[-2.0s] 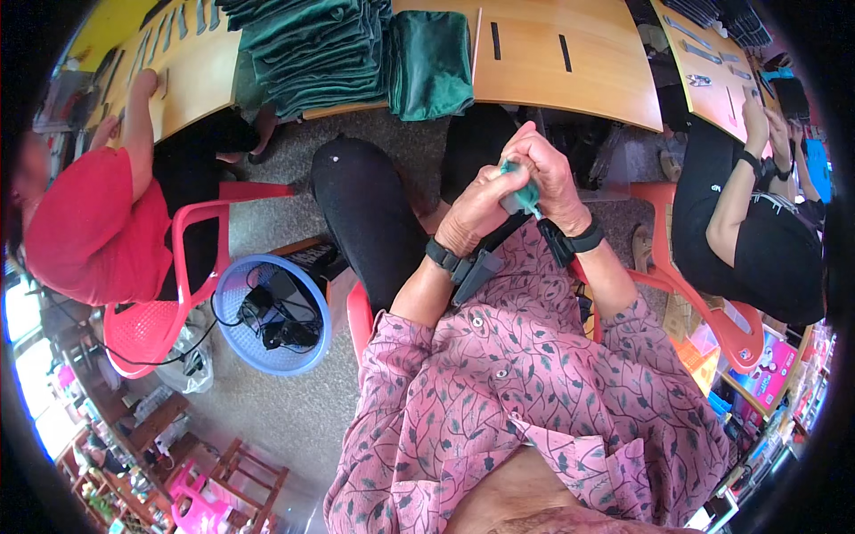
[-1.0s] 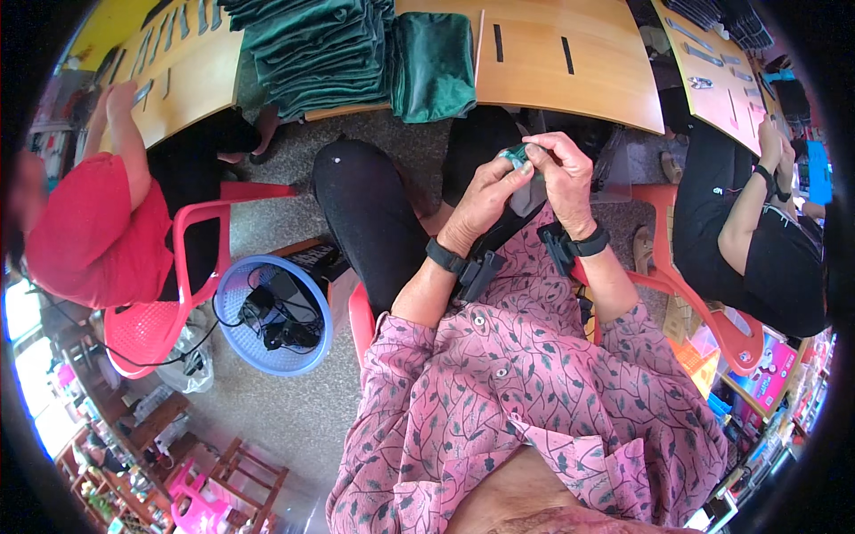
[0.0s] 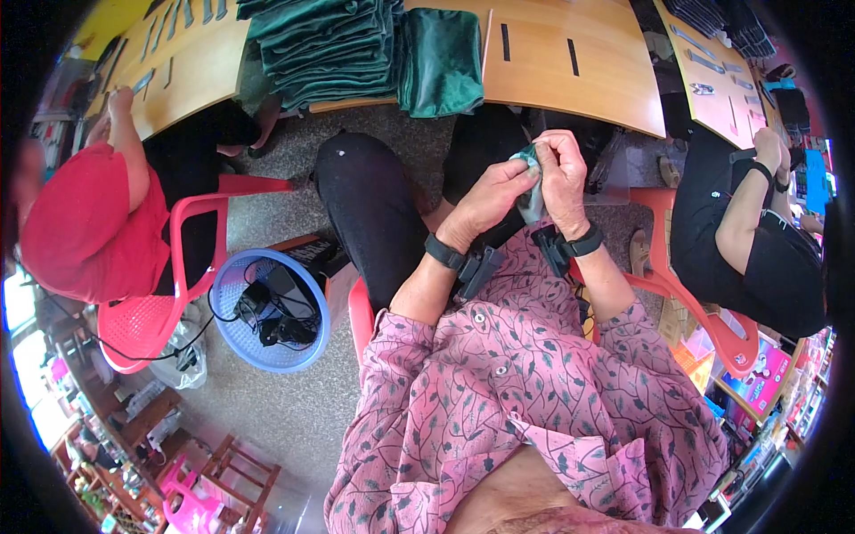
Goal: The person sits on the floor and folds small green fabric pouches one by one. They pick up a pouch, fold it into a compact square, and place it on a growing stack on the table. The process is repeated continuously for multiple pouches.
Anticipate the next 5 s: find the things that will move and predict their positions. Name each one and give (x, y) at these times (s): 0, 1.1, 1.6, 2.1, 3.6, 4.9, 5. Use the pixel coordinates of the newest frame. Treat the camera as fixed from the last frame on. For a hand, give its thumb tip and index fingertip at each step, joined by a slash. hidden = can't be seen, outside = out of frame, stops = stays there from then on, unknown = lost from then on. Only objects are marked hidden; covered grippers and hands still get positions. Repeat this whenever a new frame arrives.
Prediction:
green velvet pouch: (529, 176) (514, 178) (534, 195) (516, 162) (499, 171) (514, 188) (515, 188)
left hand: (537, 174)/(542, 179) (505, 146)/(527, 146) (535, 197)/(548, 181) (492, 159)/(507, 149) (484, 155)/(478, 145) (504, 170)/(506, 158) (505, 173)/(507, 161)
right hand: (539, 145)/(542, 146) (546, 134)/(543, 134) (543, 137)/(540, 138) (556, 132)/(550, 133) (509, 165)/(506, 154) (518, 160)/(514, 162) (518, 160)/(515, 164)

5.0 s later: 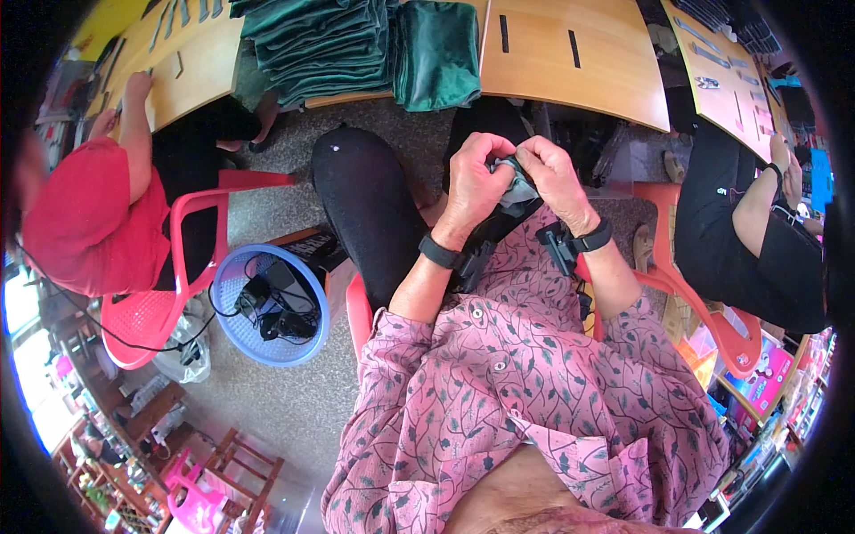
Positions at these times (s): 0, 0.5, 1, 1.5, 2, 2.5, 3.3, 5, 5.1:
green velvet pouch: (514, 182) (527, 177) (528, 174) (510, 166) (512, 177) (519, 172) (497, 172) (495, 153) (498, 153)
left hand: (504, 166)/(507, 154) (515, 169)/(521, 154) (519, 165)/(521, 149) (490, 148)/(492, 140) (501, 146)/(505, 142) (510, 155)/(506, 145) (496, 151)/(505, 146) (495, 146)/(494, 136) (497, 146)/(496, 136)
right hand: (518, 152)/(515, 157) (533, 140)/(532, 145) (535, 136)/(532, 141) (529, 149)/(533, 154) (514, 147)/(513, 153) (527, 140)/(526, 145) (509, 155)/(510, 139) (513, 156)/(516, 144) (515, 153)/(519, 141)

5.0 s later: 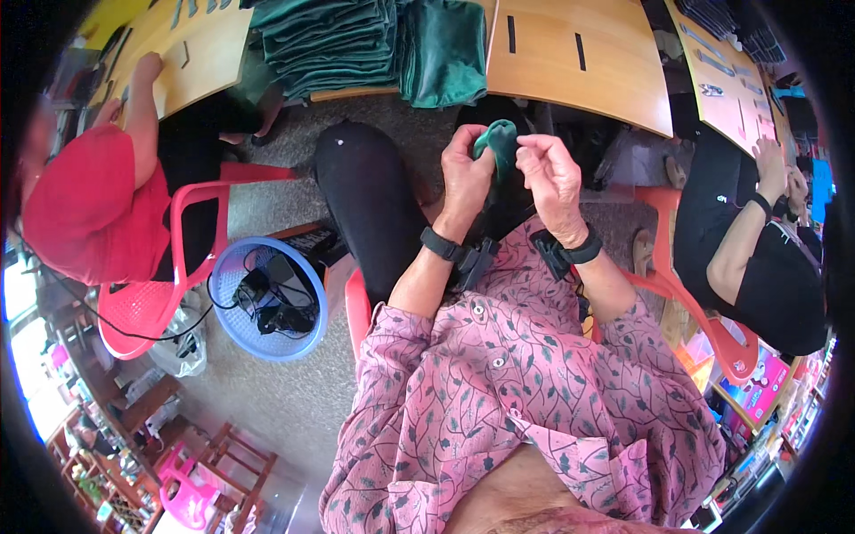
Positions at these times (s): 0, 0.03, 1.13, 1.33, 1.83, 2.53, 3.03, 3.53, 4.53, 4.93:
left hand: (498, 145)/(497, 135) (500, 145)/(500, 136) (493, 159)/(496, 146) (501, 162)/(501, 147) (500, 158)/(497, 143) (503, 158)/(512, 128) (500, 156)/(496, 141) (510, 157)/(506, 144) (503, 156)/(504, 139) (508, 163)/(517, 139)
right hand: (516, 156)/(520, 144) (519, 152)/(523, 141) (522, 150)/(532, 138) (529, 146)/(537, 139) (520, 154)/(527, 151) (524, 153)/(532, 148) (512, 169)/(518, 164) (501, 179)/(510, 174) (497, 184)/(506, 179) (514, 170)/(519, 163)

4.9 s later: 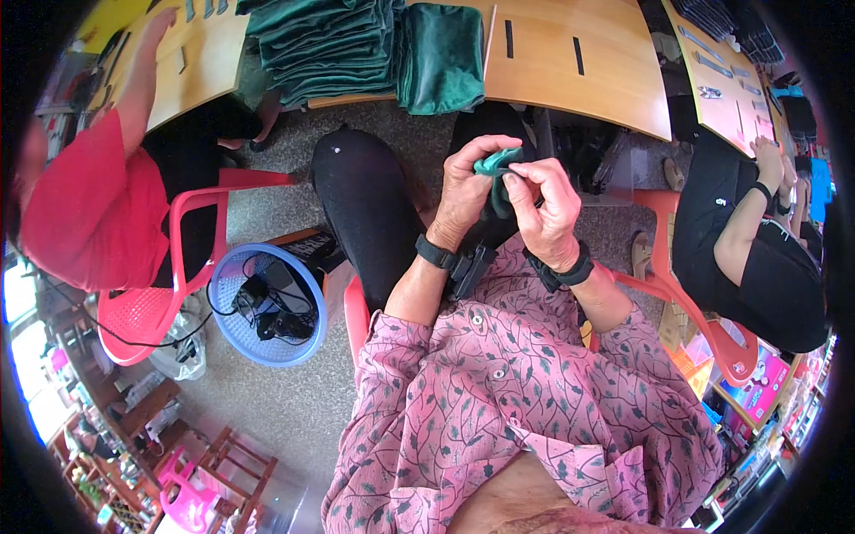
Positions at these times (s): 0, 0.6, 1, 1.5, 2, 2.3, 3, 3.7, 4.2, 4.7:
green velvet pouch: (498, 171) (496, 168) (501, 176) (534, 162) (529, 177) (546, 160) (514, 159) (522, 168) (514, 174) (527, 157)
left hand: (507, 169)/(515, 146) (504, 162)/(502, 156) (507, 161)/(507, 153) (512, 166)/(513, 147) (505, 160)/(518, 163) (520, 167)/(523, 169) (494, 146)/(501, 148) (504, 154)/(513, 152) (502, 148)/(508, 154) (522, 168)/(521, 164)
right hand: (512, 177)/(517, 170) (492, 198)/(499, 192) (522, 158)/(526, 141) (559, 135)/(558, 137) (560, 129)/(554, 132) (592, 119)/(586, 120) (554, 138)/(561, 128) (531, 153)/(536, 159) (526, 154)/(528, 149) (549, 135)/(550, 137)

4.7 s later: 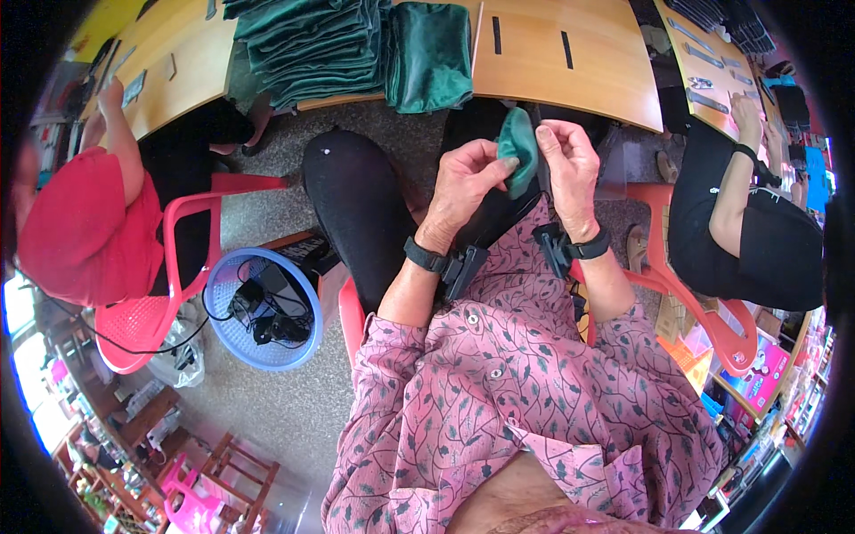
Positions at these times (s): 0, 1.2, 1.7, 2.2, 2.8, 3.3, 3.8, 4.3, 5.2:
green velvet pouch: (518, 152) (500, 144) (501, 153) (515, 141) (525, 121) (552, 143) (518, 139) (515, 143) (498, 129)
left hand: (513, 164)/(512, 160) (507, 161)/(506, 163) (471, 150)/(491, 137) (487, 145)/(485, 149) (467, 131)/(471, 134) (462, 129)/(460, 130) (504, 148)/(501, 148) (506, 146)/(504, 143) (508, 152)/(513, 144)
right hand: (539, 130)/(541, 132) (516, 153)/(513, 155) (545, 128)/(523, 143) (559, 124)/(531, 120) (585, 112)/(570, 106) (582, 115)/(568, 106) (532, 128)/(528, 107) (528, 140)/(530, 117) (526, 144)/(526, 111)

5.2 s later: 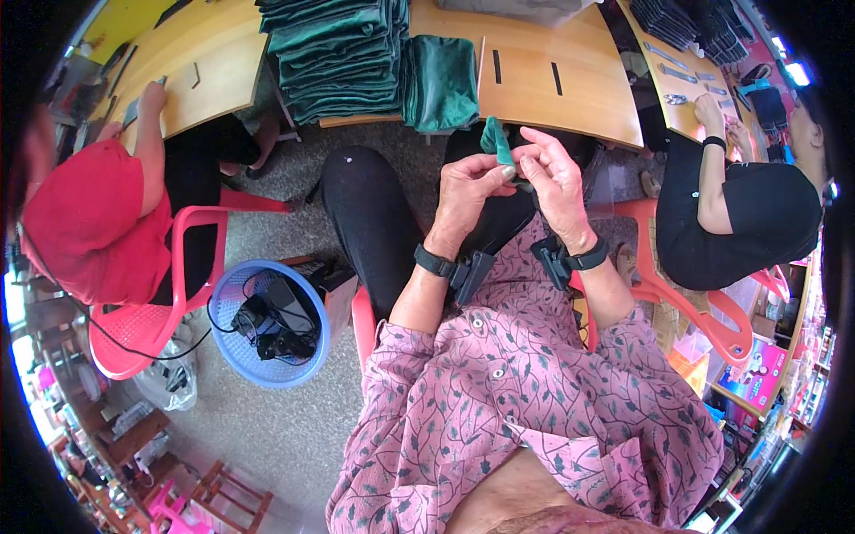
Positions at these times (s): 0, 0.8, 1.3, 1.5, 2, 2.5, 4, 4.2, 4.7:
green velvet pouch: (500, 148) (516, 162) (522, 172) (515, 168) (504, 166) (505, 162) (505, 168) stops
left hand: (508, 168)/(513, 162) (508, 171)/(510, 172) (488, 158)/(489, 163) (482, 150)/(488, 156) (493, 160)/(493, 160) (486, 155)/(499, 159) (510, 176)/(503, 171) (511, 176)/(507, 169) (508, 173)/(510, 169)
right hand: (524, 160)/(523, 132) (525, 157)/(519, 163) (537, 162)/(539, 170) (531, 170)/(535, 174) (519, 176)/(531, 164) (509, 177)/(521, 177) (518, 168)/(520, 171) stops

